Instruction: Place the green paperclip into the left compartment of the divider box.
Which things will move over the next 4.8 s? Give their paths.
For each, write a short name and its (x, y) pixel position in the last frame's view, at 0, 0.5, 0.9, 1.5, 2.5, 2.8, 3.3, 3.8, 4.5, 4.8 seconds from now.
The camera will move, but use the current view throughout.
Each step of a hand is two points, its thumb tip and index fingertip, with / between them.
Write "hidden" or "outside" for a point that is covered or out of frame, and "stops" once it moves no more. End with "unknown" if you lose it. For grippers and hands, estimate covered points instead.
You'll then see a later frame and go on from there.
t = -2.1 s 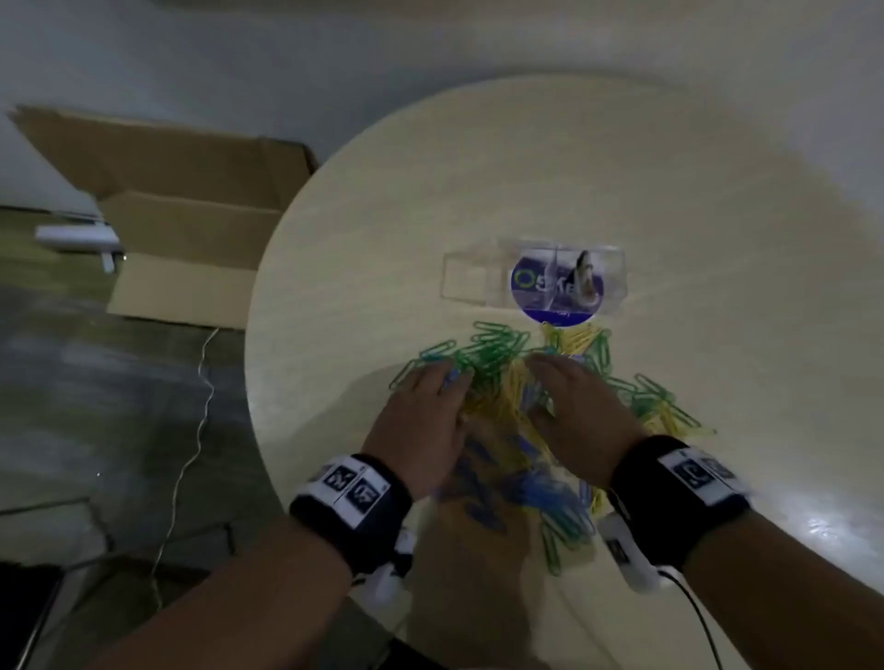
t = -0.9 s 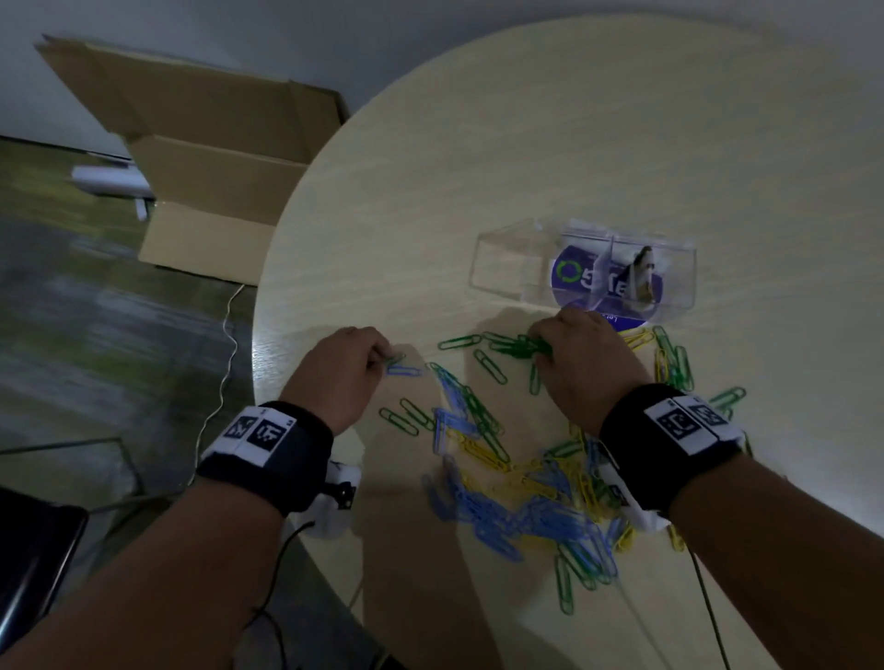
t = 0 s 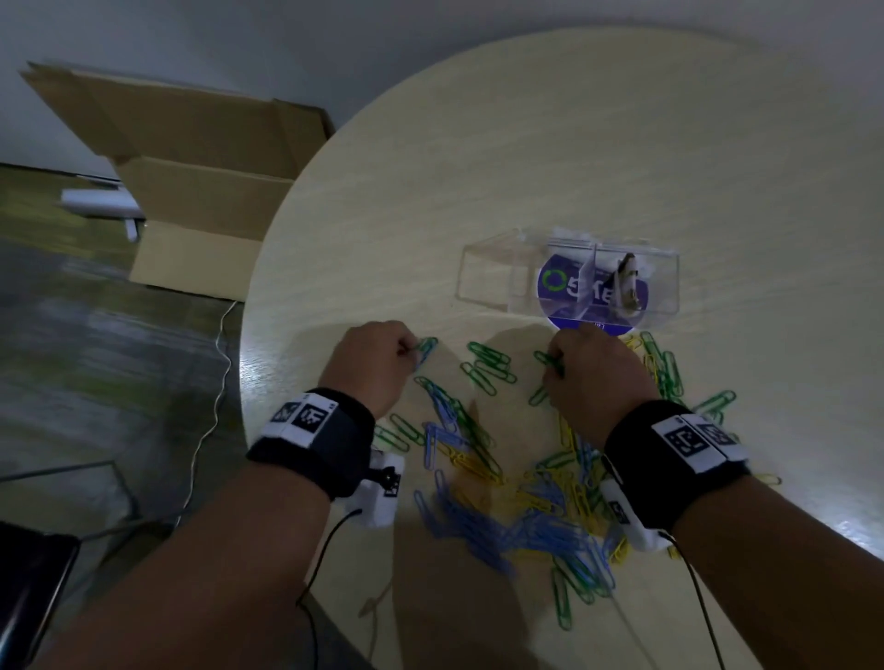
bunch of green paperclips: (490, 362) (490, 362) (490, 358) (509, 376) (543, 283) stops
bunch of green paperclips: hidden hidden hidden hidden hidden hidden (442, 409) (439, 400) (452, 405) (467, 415)
bunch of green paperclips: hidden hidden hidden hidden hidden hidden (567, 393) (541, 353) (510, 416) (515, 421)
blue paperclip: (424, 351) hidden hidden hidden (385, 347) stops
left hand: (419, 349)/(417, 347) (405, 350)/(406, 350) (424, 352)/(419, 351) (429, 346)/(428, 342) (468, 383)/(485, 374) (456, 461)/(468, 437) (412, 397)/(426, 390) (413, 383)/(423, 382) (447, 419)/(446, 398) (445, 420)/(446, 409)
right hand: (551, 370)/(558, 365) (523, 355)/(526, 349) (484, 375)/(503, 351) (523, 383)/(513, 373) (595, 342)/(584, 330) (589, 480)/(577, 445) (582, 404)/(569, 394) (559, 361)/(539, 349) (523, 426)/(527, 417) (530, 433)/(529, 418)

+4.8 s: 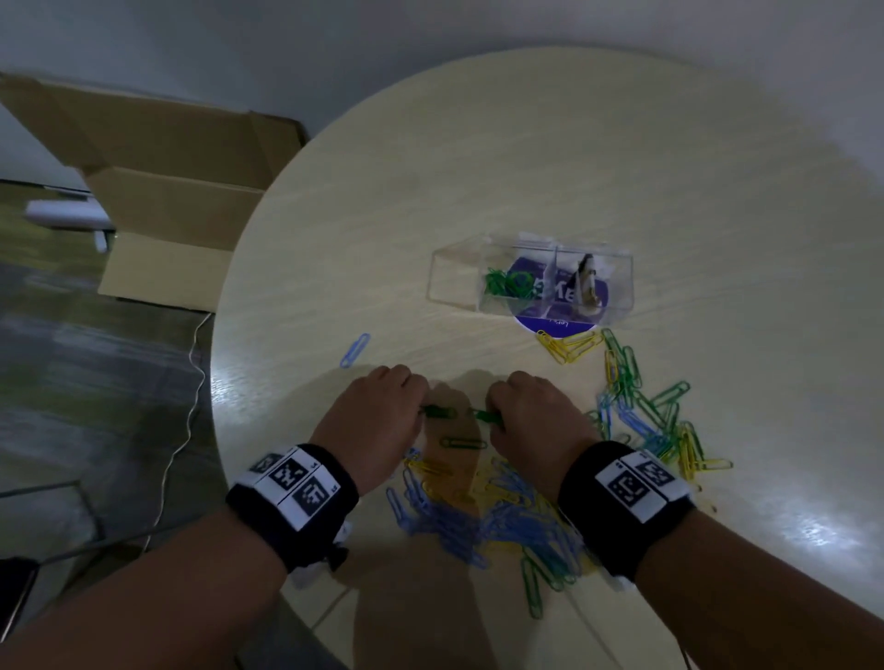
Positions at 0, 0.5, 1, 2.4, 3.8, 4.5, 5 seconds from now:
bunch of green paperclips: (438, 412) (438, 363) hidden hidden hidden hidden hidden
bunch of green paperclips: (485, 416) (499, 426) (550, 269) hidden hidden hidden hidden
bunch of green paperclips: hidden hidden hidden (368, 444) (367, 467) hidden hidden
left hand: (416, 417)/(417, 406) (439, 372)/(439, 368) (496, 262)/(485, 251) (328, 467)/(358, 434) (347, 477)/(355, 468) (468, 497)/(480, 498) (463, 505)/(467, 511)
right hand: (498, 427)/(498, 413) (501, 433)/(500, 421) (542, 277)/(542, 267) (559, 483)/(543, 469) (463, 456)/(459, 447) (557, 460)/(546, 452) (547, 474)/(537, 470)

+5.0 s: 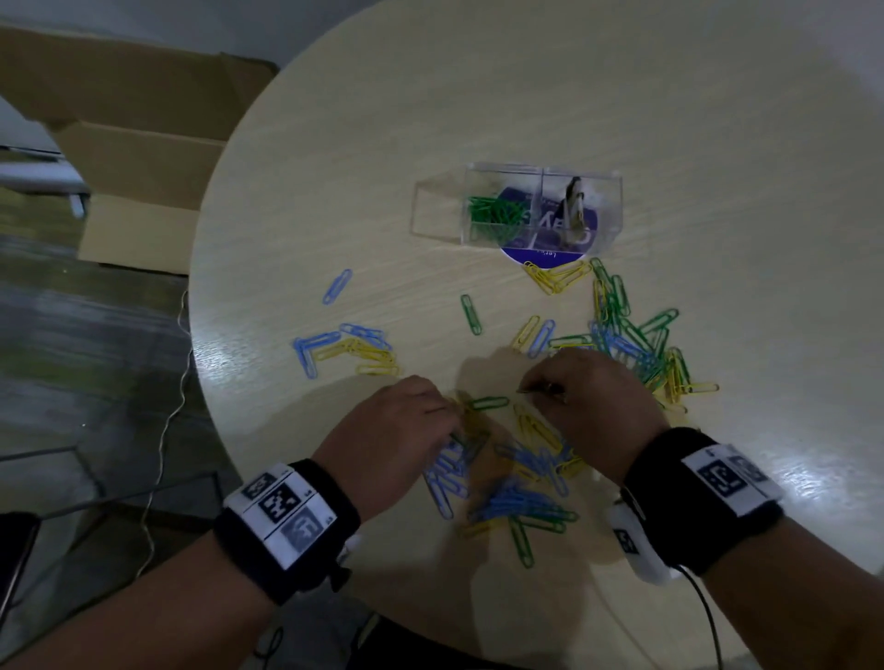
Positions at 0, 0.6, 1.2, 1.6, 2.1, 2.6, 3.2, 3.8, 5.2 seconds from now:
bunch of green paperclips: hidden (470, 322) (442, 310) (468, 175) hidden hidden hidden hidden hidden
left hand: (449, 432)/(454, 437) (448, 331)/(466, 313) (440, 314)/(440, 305) (475, 180)/(467, 178) (473, 305)/(487, 295) (488, 371)/(509, 342) (526, 342)/(539, 328) (527, 343)/(565, 311) (497, 298)/(507, 277)
right hand: (533, 399)/(524, 396) (532, 377)/(521, 373) (510, 368)/(511, 364) (522, 191)/(524, 191) (623, 376)/(621, 345) (570, 443)/(554, 399) (642, 375)/(626, 350) (660, 327)/(653, 301) (638, 324)/(634, 300)

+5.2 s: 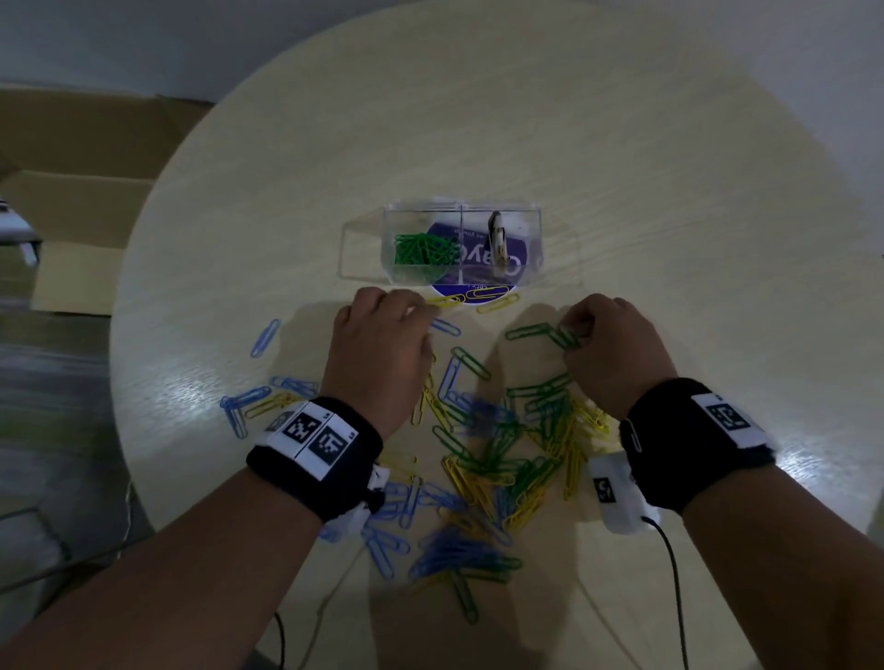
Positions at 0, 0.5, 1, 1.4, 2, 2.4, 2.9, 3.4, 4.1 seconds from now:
bunch of green paperclips: hidden (467, 349) (442, 363) (446, 382) (435, 376) (440, 373) (386, 228) hidden hidden
bunch of green paperclips: (561, 336) (540, 338) (539, 378) (531, 339) (530, 347) (534, 355) (504, 263) hidden hidden
left hand: (425, 340)/(434, 317) (460, 352)/(459, 351) (433, 372)/(431, 368) (436, 389)/(433, 382) (425, 386)/(428, 374) (419, 373)/(431, 361) (382, 237)/(384, 220) (353, 257)/(369, 243) (436, 435)/(475, 406)
right hand: (571, 354)/(566, 330) (567, 354)/(558, 345) (562, 390)/(553, 379) (550, 351)/(552, 343) (553, 378)/(544, 372) (546, 371)/(540, 348) (505, 274)/(505, 267) (477, 236)/(471, 227) (512, 501)/(512, 454)

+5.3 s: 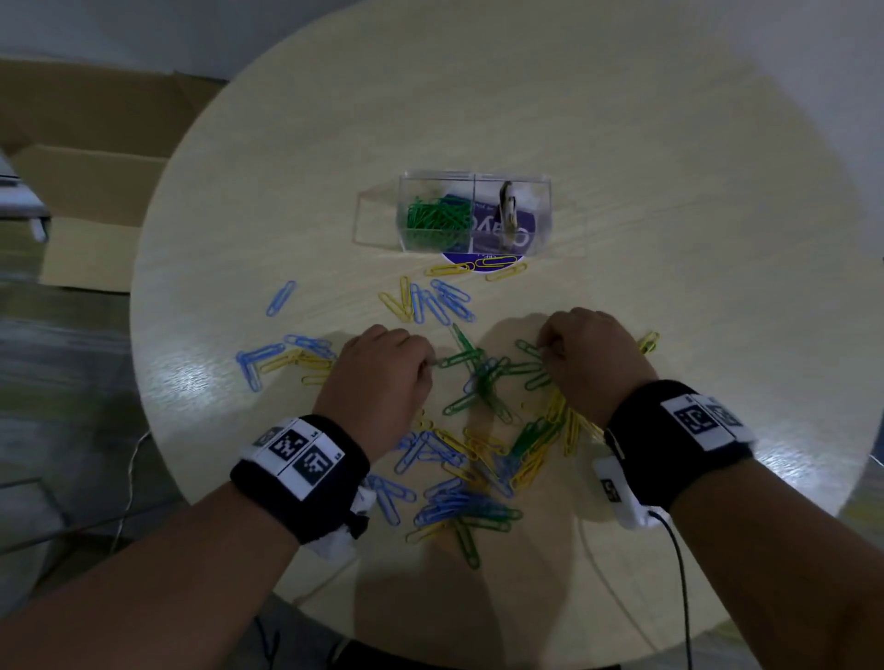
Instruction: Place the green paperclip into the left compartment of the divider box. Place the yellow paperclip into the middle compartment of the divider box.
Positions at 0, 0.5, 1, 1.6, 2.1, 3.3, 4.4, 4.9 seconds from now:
bunch of green paperclips: (470, 366) (473, 372) (456, 333) (426, 206) hidden hidden hidden hidden
bunch of green paperclips: (529, 362) (526, 367) (542, 325) (486, 174) hidden hidden hidden hidden
green paperclip: hidden hidden hidden (537, 374) (537, 374) (537, 374) (546, 357) (553, 363)
left hand: (425, 370)/(424, 367) (449, 375)/(445, 357) (426, 333)/(425, 326) (430, 208)/(426, 190) (398, 220)/(411, 210) (478, 475)/(502, 445) (446, 390)/(446, 376) (459, 446)/(489, 426)
right hand: (550, 355)/(546, 353) (537, 376)/(533, 366) (558, 343)/(549, 331) (501, 201)/(498, 188) (515, 235)/(508, 227) (554, 522)/(552, 449) (564, 357)/(571, 361) (567, 472)/(550, 428)

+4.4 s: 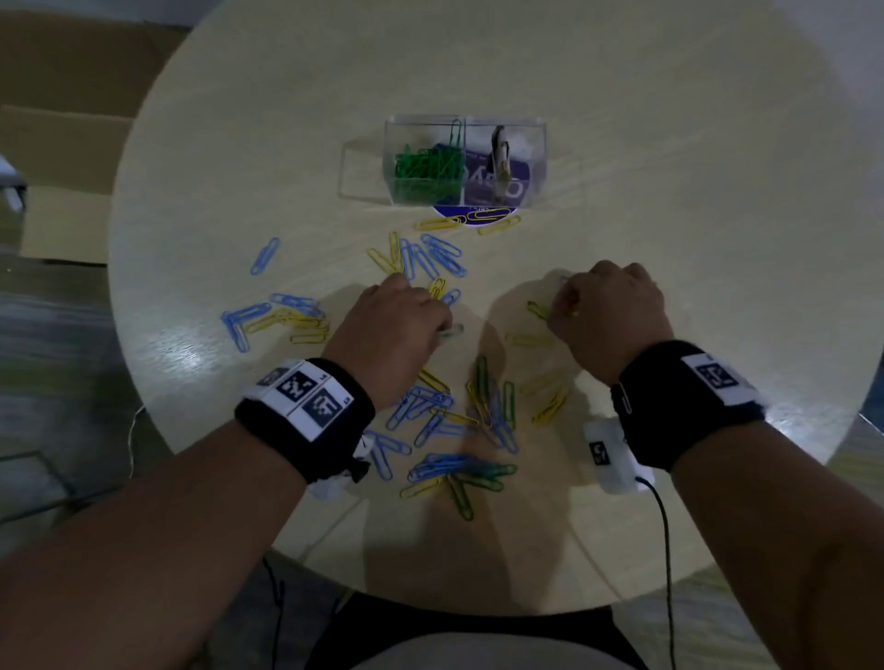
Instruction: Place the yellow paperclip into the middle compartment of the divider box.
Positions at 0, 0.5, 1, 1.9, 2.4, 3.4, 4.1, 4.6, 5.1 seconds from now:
bunch of green paperclips: hidden hidden (450, 343) (451, 341) (456, 336) (445, 346) (472, 392) (488, 387) (468, 364)
green paperclip: (637, 300) (637, 300) (623, 311) (598, 331) (598, 281) (576, 300) (544, 301) (548, 299) hidden
green paperclip: (540, 311) (547, 315) (541, 316) (535, 330) (535, 330) (535, 330) (535, 330) (535, 330) (532, 315)
left hand: (439, 346)/(438, 332) (452, 401)/(483, 381) (431, 333)/(441, 319) (444, 325)/(445, 314) (448, 315)/(455, 308) (433, 347)/(432, 340) (458, 394)/(465, 391) (464, 403)/(490, 386) (455, 358)/(463, 350)
right hand: (559, 311)/(566, 315) (561, 423)/(544, 381) (561, 330)/(560, 325) (623, 370)/(609, 315) (605, 282)/(620, 283) (594, 308)/(583, 299) (557, 316)/(558, 311) (559, 316)/(559, 308) (546, 332)/(545, 321)

